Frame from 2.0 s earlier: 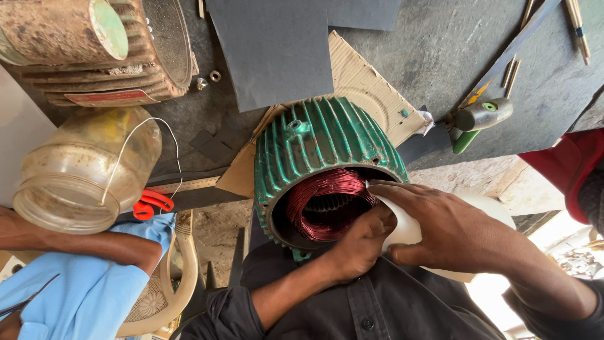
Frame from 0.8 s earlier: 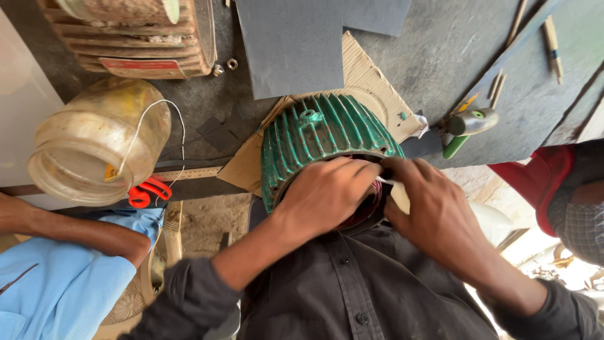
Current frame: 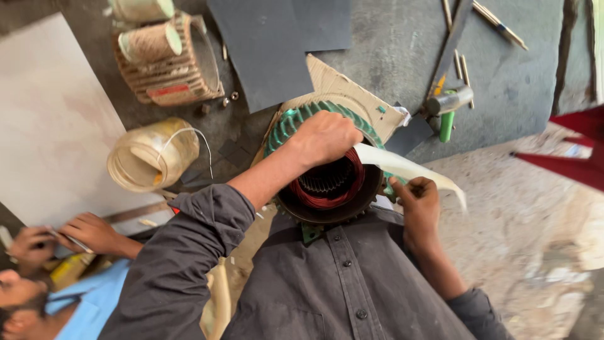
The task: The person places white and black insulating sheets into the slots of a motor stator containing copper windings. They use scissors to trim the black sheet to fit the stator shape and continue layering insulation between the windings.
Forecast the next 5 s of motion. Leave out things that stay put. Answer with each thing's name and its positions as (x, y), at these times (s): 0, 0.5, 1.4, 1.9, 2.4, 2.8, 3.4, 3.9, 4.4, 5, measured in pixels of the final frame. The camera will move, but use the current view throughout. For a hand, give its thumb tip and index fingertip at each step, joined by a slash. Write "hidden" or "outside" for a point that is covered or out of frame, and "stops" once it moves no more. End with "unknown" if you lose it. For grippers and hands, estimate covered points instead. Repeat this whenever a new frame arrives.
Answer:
green motor stator with copper windings: (326, 165) (340, 179) (354, 186) (354, 186) (349, 179) (350, 175) (355, 167) (340, 162) (335, 169) (332, 171)
white insulating sheet: (411, 168) (400, 146) (399, 183) (391, 184) (379, 162) (365, 164) (362, 154) (350, 139) (336, 144) (344, 142)
left hand: (345, 139)/(346, 142) (348, 144)/(339, 139) (352, 150)/(353, 145) (354, 155)/(353, 150) (337, 148)/(337, 142) (321, 154)/(327, 143) (314, 152)/(320, 141) (310, 152)/(314, 133) (318, 155)/(322, 135) (315, 150)/(315, 133)
right hand: (393, 181)/(403, 182) (437, 180)/(443, 169) (431, 202)/(434, 180) (421, 201)/(421, 181) (401, 187)/(406, 166) (396, 182)/(397, 161) (393, 161)/(391, 141) (380, 155)/(372, 135) (325, 137)/(342, 125) (342, 113)/(344, 113)

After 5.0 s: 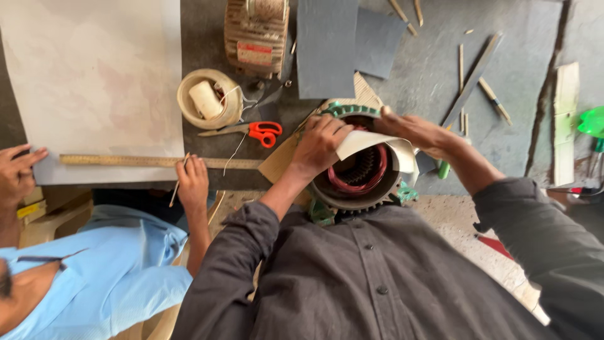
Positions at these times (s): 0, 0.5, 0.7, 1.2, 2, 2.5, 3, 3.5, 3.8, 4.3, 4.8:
green motor stator with copper windings: (357, 162) (354, 159) (354, 162) (359, 166) (362, 158) (351, 160) (332, 156) (326, 159) (324, 162) (329, 164) (327, 174)
white insulating sheet: (373, 141) (359, 139) (361, 141) (368, 145) (366, 141) (352, 144) (333, 142) (324, 145) (319, 150) (325, 149) (321, 155)
left hand: (348, 140)/(352, 125) (337, 134)/(331, 137) (328, 137)/(328, 138) (325, 139)/(331, 128) (314, 148)/(312, 150) (326, 162)/(316, 148) (312, 158)/(307, 157) (313, 167)/(311, 168) (316, 174)/(310, 150) (318, 168)/(309, 147) (306, 166)/(300, 151)
right hand: (382, 111)/(373, 122) (387, 136)/(376, 128) (404, 140)/(373, 122) (380, 166)/(401, 143) (375, 150)/(378, 144) (382, 140)/(380, 133) (371, 133)/(365, 122) (366, 128)/(361, 118) (362, 131)/(359, 120) (362, 129)/(359, 124) (353, 140)/(347, 125)

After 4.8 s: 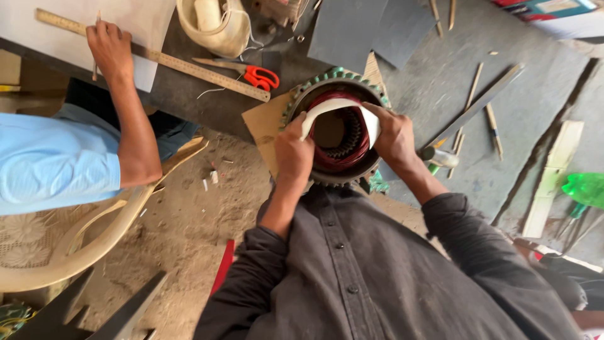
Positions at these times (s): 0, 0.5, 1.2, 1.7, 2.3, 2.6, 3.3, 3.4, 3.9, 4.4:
smaller black insulating sheet: (401, 33) (401, 33) (401, 33) (401, 33) (401, 33) (401, 33) (437, 30) (449, 35) (500, 53) (356, 42)
left hand: (304, 129)/(304, 111) (303, 118)/(299, 111) (304, 119)/(299, 121) (306, 127)/(299, 129) (296, 134)/(297, 124) (302, 167)/(294, 148) (262, 178)/(257, 166) (265, 168)/(262, 154) (294, 149)/(294, 141) (273, 89)/(265, 92)
right hand: (362, 120)/(362, 102) (373, 112)/(363, 96) (368, 115)/(364, 94) (362, 117)/(364, 96) (384, 127)/(375, 109) (432, 50)/(439, 38) (470, 56)/(468, 51) (481, 69)/(479, 63) (442, 123)/(444, 114) (408, 75)/(414, 54)

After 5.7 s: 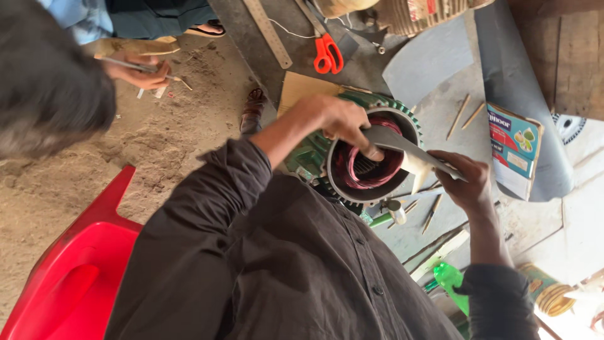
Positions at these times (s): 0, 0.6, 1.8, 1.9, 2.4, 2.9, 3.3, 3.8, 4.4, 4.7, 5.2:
green motor stator with copper windings: (363, 151) (363, 151) (386, 137) (387, 137) (363, 151) (359, 152) (365, 154) (374, 156) (376, 151) (377, 148) (376, 145)
white insulating sheet: (417, 168) (417, 168) (373, 160) (369, 162) (360, 155) (360, 155) (360, 155) (374, 158) (370, 150) (384, 149) (400, 141)
smaller black insulating sheet: (406, 148) (414, 143) (435, 132) (434, 132) (418, 131) (369, 133) (383, 132) (408, 133) (424, 132) stops
left hand: (371, 157)/(347, 143) (369, 167)/(372, 135) (356, 133)/(367, 122) (356, 131)/(366, 122) (330, 138)/(339, 125) (340, 137)/(336, 140) (350, 137)/(346, 134) (351, 134)/(364, 126) (356, 138)/(353, 127) (349, 134)/(348, 127) (343, 124)/(342, 119)
right hand: (435, 165)/(433, 151) (417, 170)/(415, 152) (401, 167)/(410, 143) (402, 165)/(411, 141) (421, 172)/(418, 150) (391, 154)/(371, 134) (402, 161)/(396, 140) (406, 169)/(412, 156) (403, 162)/(410, 147) (402, 162)/(412, 146) (405, 166)/(408, 155)

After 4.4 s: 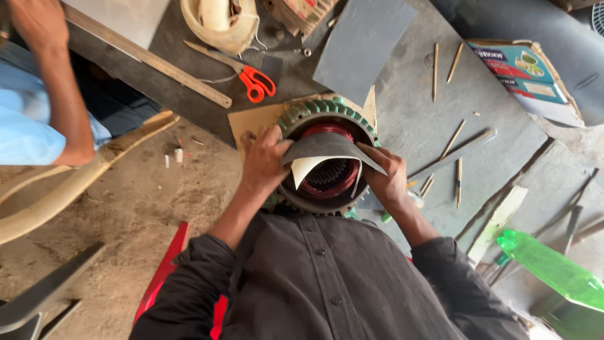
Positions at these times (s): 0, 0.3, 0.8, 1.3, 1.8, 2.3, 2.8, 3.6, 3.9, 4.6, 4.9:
green motor stator with copper windings: (327, 159) (326, 155) (328, 152) (324, 154) (332, 148) (363, 151) (359, 145) (351, 160) (335, 172) (304, 168) (282, 157)
white insulating sheet: (310, 167) (324, 160) (340, 144) (329, 139) (332, 131) (350, 139) (342, 137) (344, 155) (373, 179) (292, 141) (329, 133)
smaller black insulating sheet: (330, 147) (330, 146) (332, 129) (327, 124) (329, 115) (333, 112) (316, 109) (314, 123) (346, 139) (305, 119) (323, 114)
left hand: (302, 154)/(295, 145) (294, 152)/(290, 146) (286, 144)/(284, 139) (281, 139)/(279, 112) (283, 132)/(287, 118) (282, 137)/(290, 109) (282, 140)/(286, 115) (269, 148)/(273, 128) (271, 153)/(267, 126) (269, 143)/(263, 138) (231, 150)/(228, 146)
right hand: (359, 158)/(358, 141) (358, 157)/(361, 139) (365, 159)/(365, 145) (353, 156)/(361, 142) (362, 160)/(364, 150) (353, 186)/(383, 157) (337, 184)/(364, 153) (366, 186)/(368, 171) (374, 179)/(384, 153) (319, 125)/(320, 119) (334, 123)/(334, 113)

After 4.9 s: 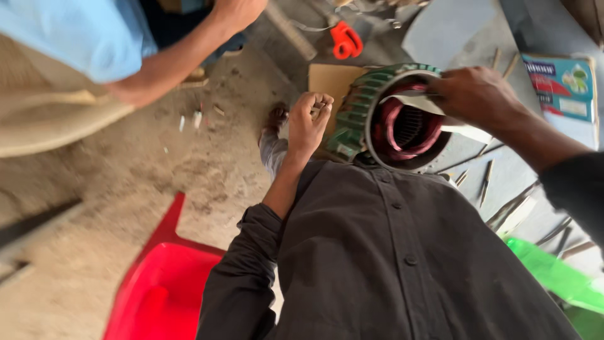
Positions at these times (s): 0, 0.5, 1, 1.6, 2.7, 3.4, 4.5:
green motor stator with copper windings: (396, 118) (396, 118) (407, 112) (414, 112) (413, 123) (417, 114) (417, 114)
white insulating sheet: (429, 106) (460, 104) (442, 108) (432, 112) (439, 102) (453, 97) (453, 97)
smaller black insulating sheet: (420, 93) (445, 84) (433, 90) (432, 95) (470, 133) (488, 105) (488, 105)
larger black insulating sheet: (448, 30) (448, 30) (448, 30) (448, 30) (448, 30) (528, 21) (232, 32)
orange-handled scissors: (343, 34) (343, 34) (343, 34) (343, 34) (343, 34) (343, 34) (347, 15)
left hand: (328, 108)/(326, 104) (338, 108)/(336, 101) (410, 103)/(417, 89) (395, 93)/(395, 86) (372, 105)/(380, 96) (368, 96)/(362, 80) (224, 76)/(228, 87)
right hand: (431, 100)/(428, 94) (448, 89)/(449, 80) (449, 91)/(441, 85) (459, 117)/(450, 91) (496, 120)/(530, 120) (531, 83)/(535, 76) (346, 34)/(353, 28)

